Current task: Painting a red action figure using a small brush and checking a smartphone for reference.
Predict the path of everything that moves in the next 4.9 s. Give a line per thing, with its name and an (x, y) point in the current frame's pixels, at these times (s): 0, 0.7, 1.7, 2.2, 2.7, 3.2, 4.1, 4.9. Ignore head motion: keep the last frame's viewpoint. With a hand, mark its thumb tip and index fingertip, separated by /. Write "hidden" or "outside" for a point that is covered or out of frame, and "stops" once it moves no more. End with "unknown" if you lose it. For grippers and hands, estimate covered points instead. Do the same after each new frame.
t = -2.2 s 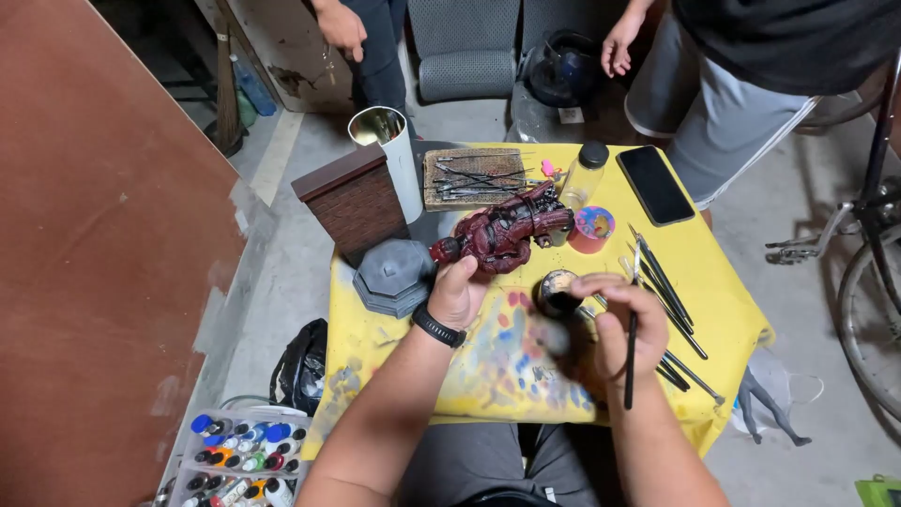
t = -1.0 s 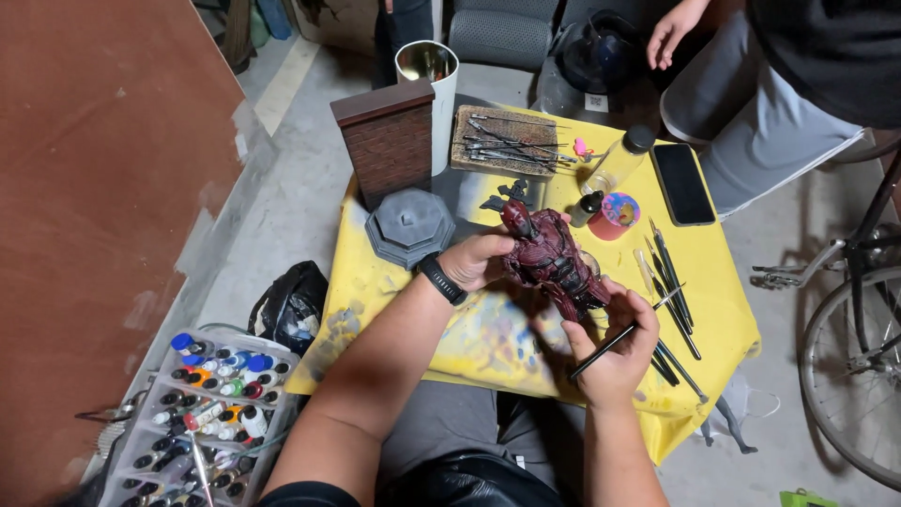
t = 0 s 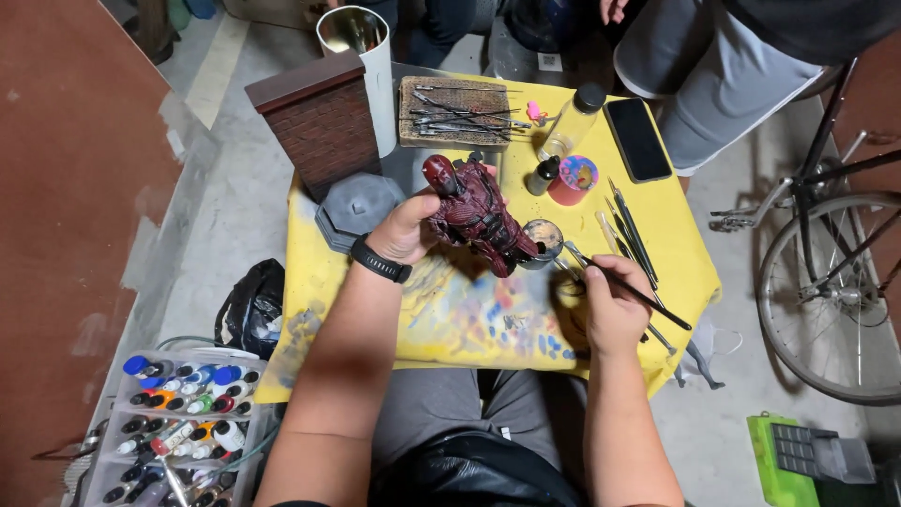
red action figure: (477, 215) (484, 218) (511, 210) (488, 177) (492, 181) (497, 185) stops
long black paintbrush: (629, 289) (612, 272) (597, 325) (603, 314) (596, 300) stops
left hand: (446, 199)/(486, 172) (455, 206)/(482, 184) (491, 243)/(497, 158) (479, 231)/(451, 154) (488, 243)/(448, 159) (493, 245)/(452, 162) stops
right hand: (593, 267)/(603, 259) (577, 258)/(570, 256) (548, 300)/(562, 295) (547, 280)/(557, 280) (545, 266)/(555, 266) (535, 264)/(544, 265) stops

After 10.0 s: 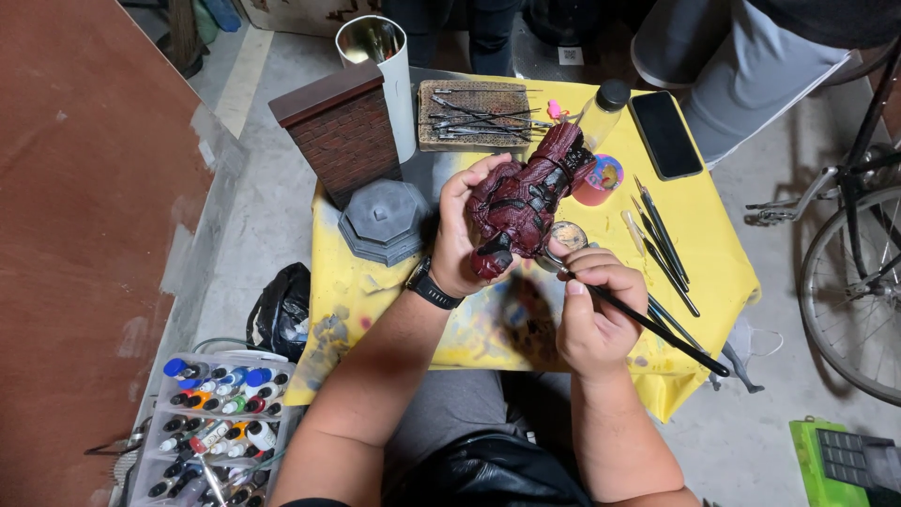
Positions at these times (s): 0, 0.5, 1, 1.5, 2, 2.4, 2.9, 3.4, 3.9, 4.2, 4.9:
red action figure: (529, 200) (529, 199) (527, 199) (528, 202) (527, 202) (529, 204) (527, 202) (494, 173) (490, 175) (499, 180) (501, 181)
long black paintbrush: (633, 314) (631, 312) (644, 311) (644, 313) (639, 311) (640, 310) (645, 308) (728, 248) (744, 295) (778, 282) (640, 279)
left hand: (524, 263)/(483, 178) (525, 263)/(484, 178) (517, 265)/(479, 177) (519, 265)/(479, 179) (520, 267)/(480, 179) (520, 270)/(483, 181) (519, 270)/(483, 177) (474, 211)/(456, 151) (459, 197)/(478, 145) (459, 201)/(475, 150) (456, 191)/(483, 153)
right hand: (574, 275)/(582, 276) (572, 273)/(580, 275) (582, 273)/(592, 276) (576, 277)/(585, 277) (573, 276)/(580, 276) (575, 275)/(581, 275) (584, 274)/(592, 276) (700, 221)/(703, 214) (711, 253)/(699, 242) (714, 232)/(704, 221) (611, 271)/(609, 261)

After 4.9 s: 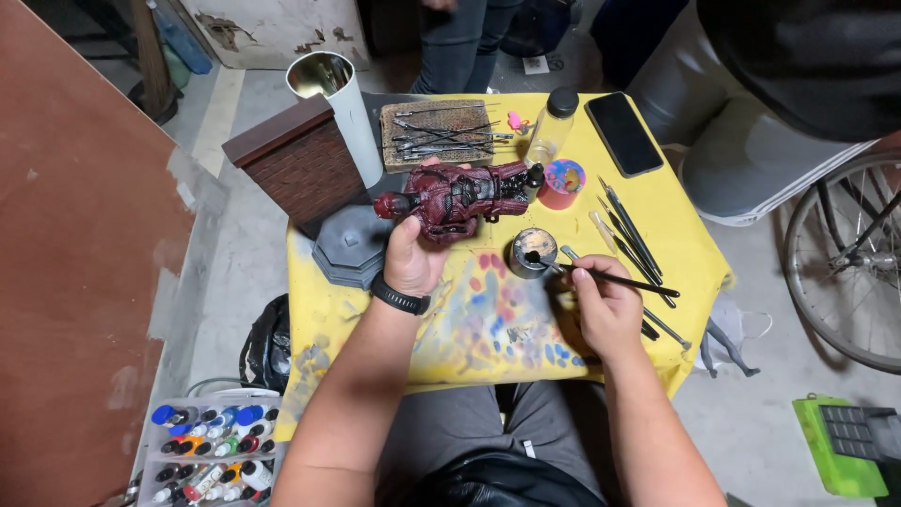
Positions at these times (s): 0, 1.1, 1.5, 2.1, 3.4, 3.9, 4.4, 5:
red action figure: (459, 197) (474, 214) (497, 240) (468, 278) (472, 294) (475, 290) (476, 276) (476, 285)
long black paintbrush: (610, 277) (640, 315) (665, 330) (634, 353) (620, 369) stops
left hand: (415, 211)/(439, 172) (440, 232)/(448, 176) (485, 302)/(449, 205) (476, 352)/(420, 256) (487, 373)/(423, 274) (486, 358)/(422, 271) (481, 310)/(438, 250) (483, 366)/(429, 268)
right hand: (581, 273)/(578, 264) (599, 304)/(601, 299) (621, 326)/(626, 310) (571, 351)/(571, 342) (549, 350)/(547, 351) stops

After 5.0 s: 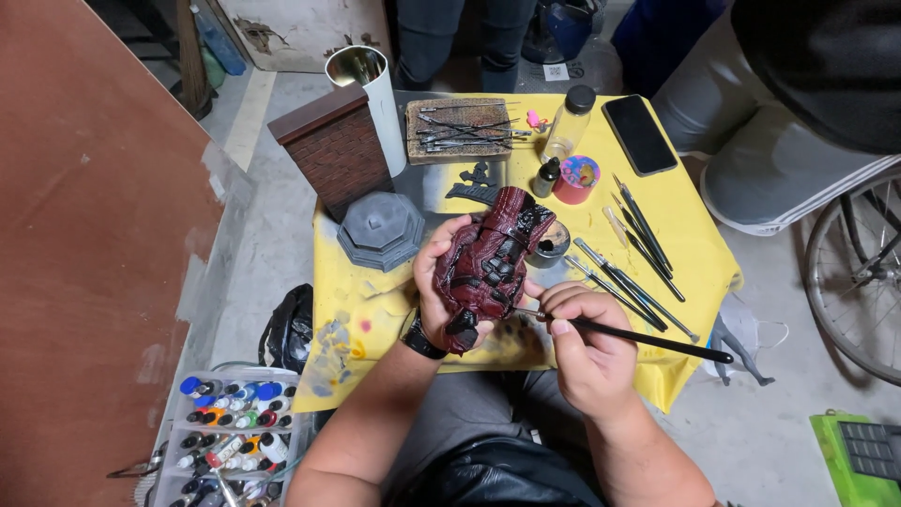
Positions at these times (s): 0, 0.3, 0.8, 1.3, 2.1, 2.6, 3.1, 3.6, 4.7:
red action figure: (490, 263) (490, 265) (491, 263) (462, 201) (477, 153) (484, 160) (495, 183) (507, 200) (517, 221)
long black paintbrush: (622, 334) (621, 331) (624, 330) (657, 281) (610, 245) (616, 244) (662, 256) (671, 259) (641, 305)
left hand: (493, 339)/(447, 246) (502, 327)/(444, 244) (500, 328)/(446, 243) (445, 242)/(422, 173) (435, 161)/(461, 141) (439, 158)/(469, 145) (445, 164)/(485, 152) (464, 172)/(504, 163) (487, 193)/(527, 197)
right hand: (556, 319)/(555, 319) (557, 315)/(556, 316) (560, 313)/(559, 313) (609, 263)/(604, 261) (576, 242)/(572, 240) (582, 244)/(576, 245) (630, 249)/(622, 252) (638, 256)/(629, 255) (593, 295)/(594, 280)

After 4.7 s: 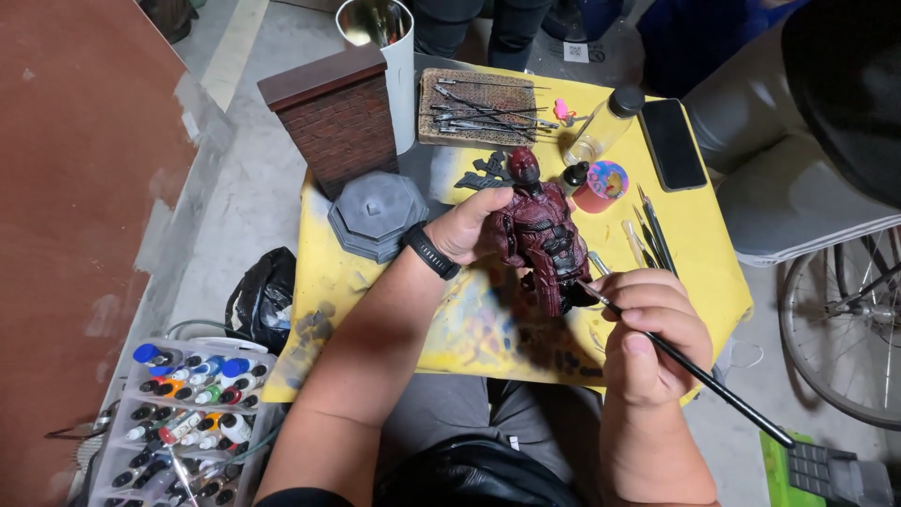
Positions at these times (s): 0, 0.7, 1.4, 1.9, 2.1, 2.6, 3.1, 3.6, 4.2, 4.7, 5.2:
long black paintbrush: (684, 362) (620, 325) (592, 312) (587, 311) (589, 314) (589, 313) (590, 313) (588, 310) (583, 310) (585, 310) (593, 316)
right hand: (629, 341)/(630, 321) (575, 298)/(581, 286) (562, 291)/(560, 279) (558, 289)/(555, 280) (557, 290)/(555, 281) (558, 289)/(555, 280) (561, 289)/(555, 279) (560, 288)/(556, 276) (554, 285)/(549, 276) (554, 287)/(550, 277) (558, 290)/(553, 282)

